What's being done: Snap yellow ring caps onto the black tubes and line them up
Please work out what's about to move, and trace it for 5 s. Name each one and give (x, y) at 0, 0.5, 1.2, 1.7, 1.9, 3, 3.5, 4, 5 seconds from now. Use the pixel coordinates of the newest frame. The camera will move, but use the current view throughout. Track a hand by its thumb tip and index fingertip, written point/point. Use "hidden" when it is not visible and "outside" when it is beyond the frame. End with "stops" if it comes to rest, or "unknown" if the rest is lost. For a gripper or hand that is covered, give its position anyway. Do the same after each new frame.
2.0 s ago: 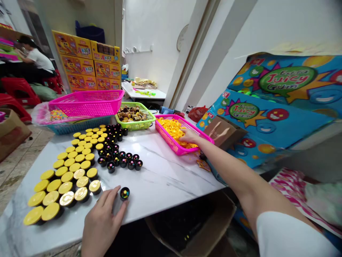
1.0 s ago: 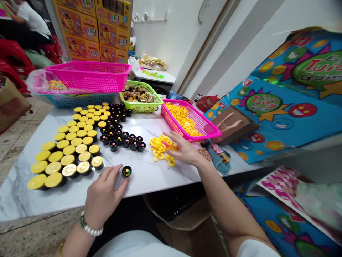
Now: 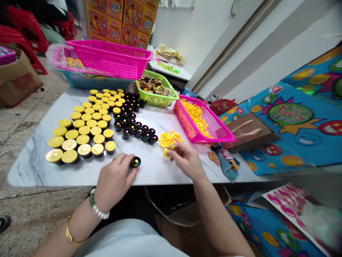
black tube: (135, 163) (135, 166) (131, 166) (136, 168) (136, 169) (130, 159) (127, 154) stops
yellow ring cap: (167, 152) (137, 165) (136, 162) (139, 165) (139, 166) (131, 157) (128, 152) stops
left hand: (134, 167)/(135, 158) (135, 170)/(136, 163) (138, 166)/(139, 169) (141, 172)/(140, 164) (141, 170)/(141, 165) (126, 164)/(133, 151) (127, 163)/(132, 151) unknown
right hand: (167, 152)/(169, 151) (135, 161)/(141, 161) (135, 159)/(142, 161) (140, 157)/(141, 160) (139, 156)/(143, 160) (175, 139)/(172, 138) (151, 118)/(146, 115) (63, 56)/(59, 46) (91, 144)/(94, 146)

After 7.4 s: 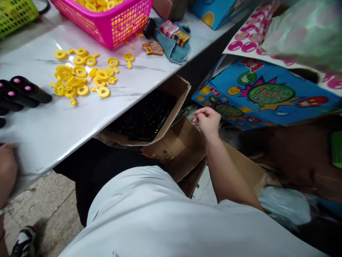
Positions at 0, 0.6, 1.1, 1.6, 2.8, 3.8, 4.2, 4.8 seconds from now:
black tube: hidden hidden hidden hidden (31, 152) (42, 151) (42, 151) (19, 162)
yellow ring cap: hidden hidden hidden (38, 100) (52, 137) (6, 162) (9, 159) (15, 157)

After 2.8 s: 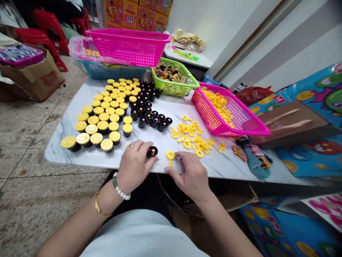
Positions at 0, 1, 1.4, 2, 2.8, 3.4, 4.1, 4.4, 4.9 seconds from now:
black tube: (152, 152) (152, 155) (153, 155) (152, 157) (154, 153) (149, 154) (125, 140) stops
yellow ring cap: (170, 156) (153, 153) (154, 153) (155, 153) (156, 151) (152, 151) (126, 137) stops
left hand: (155, 157)/(153, 145) (155, 159)/(150, 154) (155, 159)/(150, 156) (151, 150)/(155, 160) (153, 155)/(157, 147) (149, 160)/(148, 147) (147, 161)/(145, 162) (158, 151)/(156, 151) (156, 151)/(155, 147)
right hand: (165, 165)/(173, 154) (153, 156)/(148, 150) (155, 156)/(150, 148) (153, 156)/(150, 148) (161, 156)/(158, 144) (146, 150)/(150, 146) (186, 144)/(185, 143) (182, 144)/(181, 142) (176, 126)/(176, 115)

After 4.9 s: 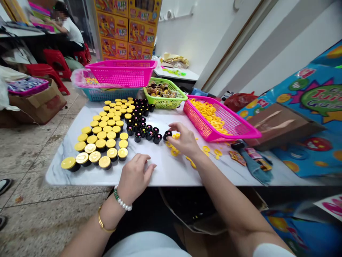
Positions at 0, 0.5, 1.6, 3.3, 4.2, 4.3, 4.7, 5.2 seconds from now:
black tube: (168, 135) (153, 165) (154, 164) (157, 160) (149, 162) (150, 162) (147, 165) (148, 166)
yellow ring cap: hidden hidden hidden hidden (186, 160) (187, 163) (174, 166) (152, 166)
left hand: (153, 165)/(152, 160) (154, 170)/(155, 161) (154, 169)/(153, 161) (159, 171)/(151, 163) (153, 170)/(149, 163) (153, 170)/(150, 161) (149, 173)/(149, 166) (150, 172)/(151, 167)
right hand: (170, 138)/(169, 128) (173, 150)/(178, 149) (170, 153)/(165, 145) (164, 165)/(169, 166) (187, 164)/(186, 160) (187, 165)/(186, 163) (174, 169)/(173, 168) (147, 166)/(151, 162)

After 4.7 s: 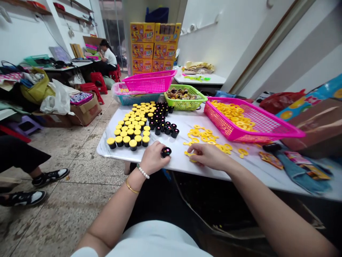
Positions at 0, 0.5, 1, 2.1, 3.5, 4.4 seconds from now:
black tube: (166, 152) (167, 153) (168, 155) (169, 153) (154, 140) (154, 140)
yellow ring cap: (191, 156) (170, 150) (169, 151) (170, 149) (154, 138) (154, 138)
black tube: hidden hidden hidden (169, 132) (166, 128) (170, 148)
left hand: (167, 156)/(168, 151) (168, 156)/(169, 152) (169, 157)/(168, 155) (168, 149)/(173, 156) (164, 152)/(165, 155) (172, 153)/(170, 146)
right hand: (190, 157)/(189, 156) (166, 146)/(169, 146) (163, 144)/(168, 147) (164, 145)/(170, 146) (166, 128)/(171, 133) (199, 148)/(200, 147)

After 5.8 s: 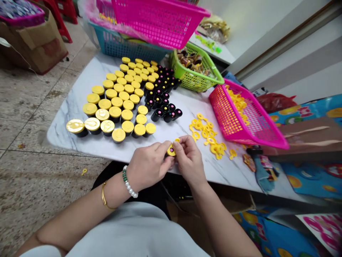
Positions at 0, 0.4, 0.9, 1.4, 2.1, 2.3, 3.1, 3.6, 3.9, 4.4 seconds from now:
black tube: (169, 152) (171, 149) (168, 152) (169, 151) (169, 150) (171, 153) (156, 126) stops
yellow ring cap: (172, 149) (172, 146) (170, 151) (174, 149) (171, 147) (173, 151) (159, 123) stops
black tube: (177, 114) (177, 114) (177, 114) (177, 114) (177, 114) (177, 114) (177, 114) (182, 115) (169, 148) (168, 148)
yellow ring cap: hidden hidden hidden hidden hidden hidden hidden hidden (207, 140) (198, 138)
left hand: (173, 155)/(172, 145) (172, 151)/(166, 149) (170, 154)/(167, 151) (167, 155)/(163, 149) (160, 145)/(167, 147) (171, 145)/(169, 150) (163, 143)/(162, 130) (167, 150)/(168, 142) (169, 152)/(170, 137) (169, 155)/(166, 146)
right hand: (174, 139)/(178, 143) (171, 138)/(176, 141) (170, 148)/(174, 146) (175, 140)/(176, 145) (164, 155)/(165, 147) (164, 151)/(170, 153) (158, 134)/(154, 129) (183, 117)/(182, 110) (173, 155)/(169, 140) (192, 143)/(190, 142)

